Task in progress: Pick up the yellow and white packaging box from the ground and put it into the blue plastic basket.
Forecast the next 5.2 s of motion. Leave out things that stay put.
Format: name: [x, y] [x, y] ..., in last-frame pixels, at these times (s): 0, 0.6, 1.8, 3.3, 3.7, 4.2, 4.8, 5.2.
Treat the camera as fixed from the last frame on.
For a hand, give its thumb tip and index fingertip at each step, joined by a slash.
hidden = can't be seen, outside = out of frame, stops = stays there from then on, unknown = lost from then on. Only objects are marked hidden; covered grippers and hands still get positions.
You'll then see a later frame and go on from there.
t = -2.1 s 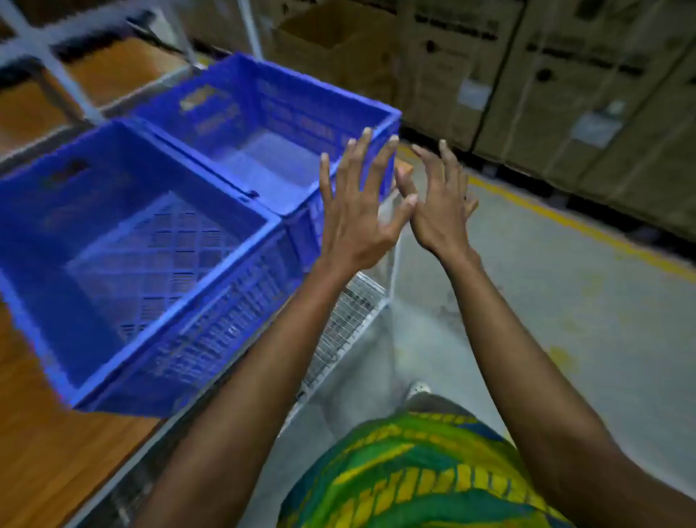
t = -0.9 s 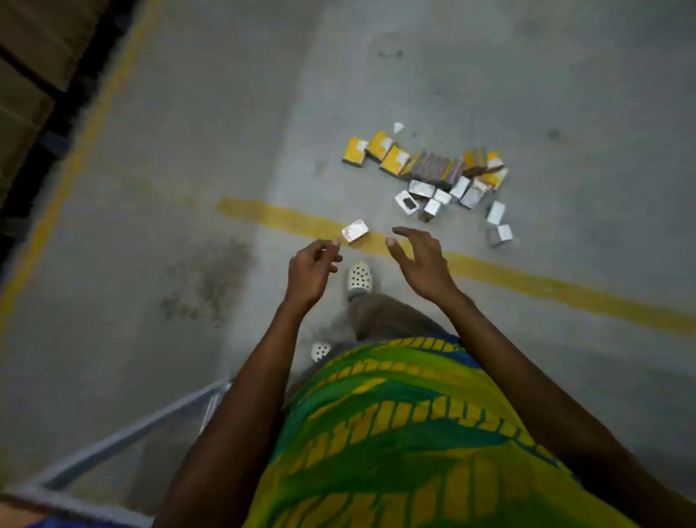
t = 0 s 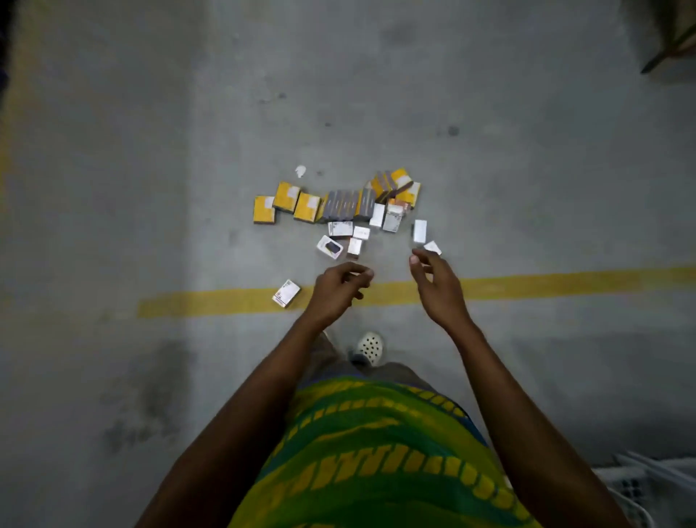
yellow flat box with grey sides: [325, 207] [325, 207] [319, 195] [211, 387] outside hidden outside hidden
white and orange charger box: [361, 233] [361, 233] [359, 218] [186, 270] outside hidden hidden hidden
left hand: [369, 271]/[370, 274] [345, 170]/[346, 173] [319, 199]/[315, 204] [285, 400]/[266, 407] outside unknown
right hand: [412, 258]/[411, 251] [397, 157]/[396, 159] [350, 219]/[365, 218] [201, 278]/[190, 251] outside outside unknown

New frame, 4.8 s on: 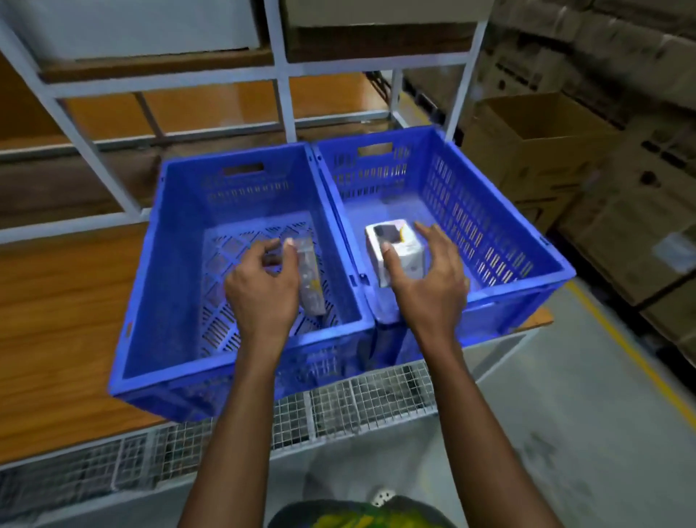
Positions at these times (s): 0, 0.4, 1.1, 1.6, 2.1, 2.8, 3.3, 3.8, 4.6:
yellow flat box with grey sides: [308, 274] [319, 293] stops
white and orange charger box: [394, 250] [415, 281] stops
left hand: [289, 238]/[282, 242] [361, 289]/[362, 293] outside unknown
right hand: [389, 244]/[417, 223] [447, 285]/[450, 274] outside unknown

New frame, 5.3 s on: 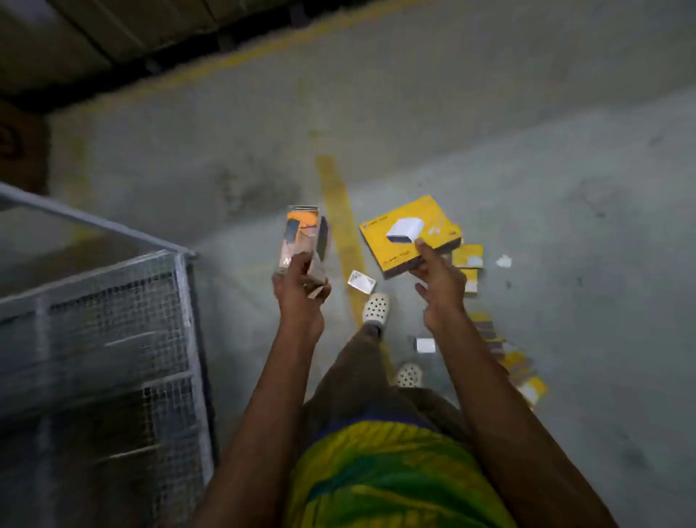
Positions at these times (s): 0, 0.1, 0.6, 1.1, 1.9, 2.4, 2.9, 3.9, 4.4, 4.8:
white and orange charger box: [303, 244] [273, 262] outside outside outside outside outside outside hidden hidden
yellow flat box with grey sides: [411, 235] [382, 242] [104, 281] outside outside outside outside stops
left hand: [311, 254]/[307, 257] [290, 282]/[256, 278] [29, 451]/outside outside outside outside outside outside [149, 288]/[166, 289] [413, 333]/[417, 334]
right hand: [414, 244]/[415, 258] [385, 253]/[388, 265] [63, 328]/[92, 319] outside outside outside outside outside [257, 327]/[259, 318] [538, 435]/[504, 411]

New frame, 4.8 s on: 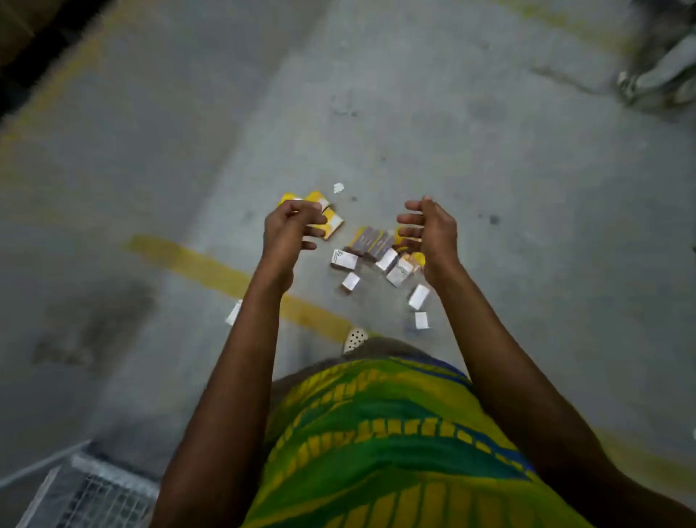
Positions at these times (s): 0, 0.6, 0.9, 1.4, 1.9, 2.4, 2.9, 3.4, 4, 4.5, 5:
white and orange charger box: [350, 282] [350, 282] [350, 282] [348, 277] [332, 259] [244, 186] [136, 246] outside hidden hidden hidden
yellow flat box with grey sides: [362, 240] [362, 240] [362, 240] [356, 237] [359, 225] [293, 179] [225, 231] [116, 459] outside outside outside
left hand: [317, 213]/[320, 210] [334, 182]/[335, 188] [338, 224]/[340, 227] [357, 271]/[341, 288] [336, 251]/[323, 272] [246, 192]/[252, 199] [158, 257]/[156, 253] outside unknown
right hand: [426, 199]/[404, 210] [400, 173]/[391, 187] [381, 205]/[382, 211] [350, 244]/[360, 224] [347, 237]/[359, 220] [292, 193]/[294, 170] [229, 213]/[213, 186] [98, 477]/[56, 451] unknown

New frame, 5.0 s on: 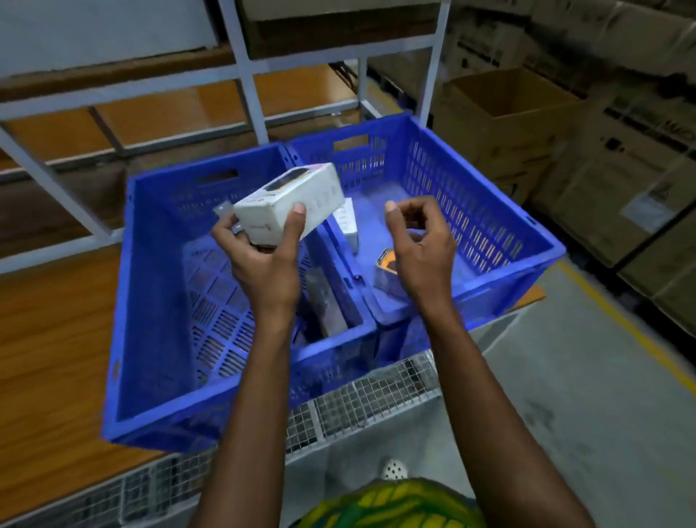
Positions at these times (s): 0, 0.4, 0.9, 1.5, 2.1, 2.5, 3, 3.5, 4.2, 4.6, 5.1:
white and orange charger box: [289, 204] [358, 207] [369, 213] stops
left hand: [296, 206]/[246, 215] [355, 186]/[319, 191] [417, 314]/[417, 311] outside unknown
right hand: [391, 206]/[397, 218] [439, 214]/[441, 231] [473, 315]/[471, 328] outside unknown

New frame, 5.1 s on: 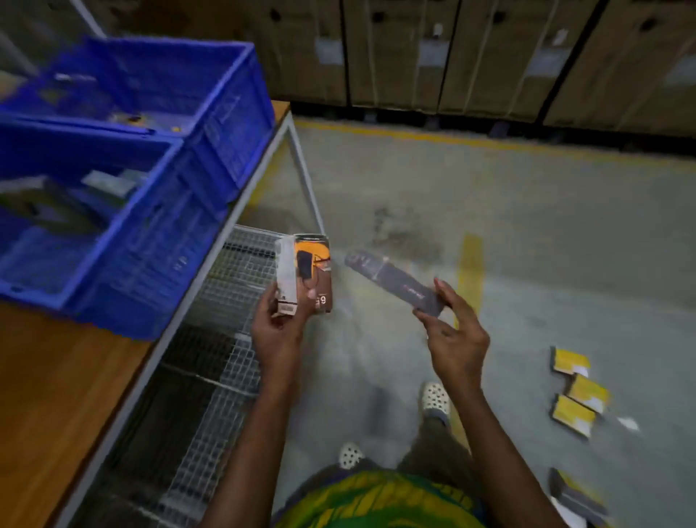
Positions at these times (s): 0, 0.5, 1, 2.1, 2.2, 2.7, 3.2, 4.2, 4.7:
white and orange charger box: [303, 274] [125, 204] outside [146, 114] [166, 133] [166, 133] [166, 133] hidden hidden
yellow flat box with grey sides: [395, 282] [261, 145] [94, 164] [104, 253] [104, 253] [104, 253] [104, 253] hidden hidden
left hand: [315, 294]/[290, 281] [154, 216]/[69, 218] [10, 160]/outside [56, 67]/[107, 93] [60, 70]/[111, 93] [130, 117]/[169, 125] [276, 205]/[287, 209] [574, 443]/[579, 450] [595, 432]/[597, 436]
right hand: [420, 313]/[438, 283] [297, 161]/[293, 139] [151, 138]/[105, 110] [165, 91]/[147, 81] [169, 82]/[150, 75] [223, 118]/[213, 115] [319, 213]/[309, 205] [692, 514]/[686, 501] outside

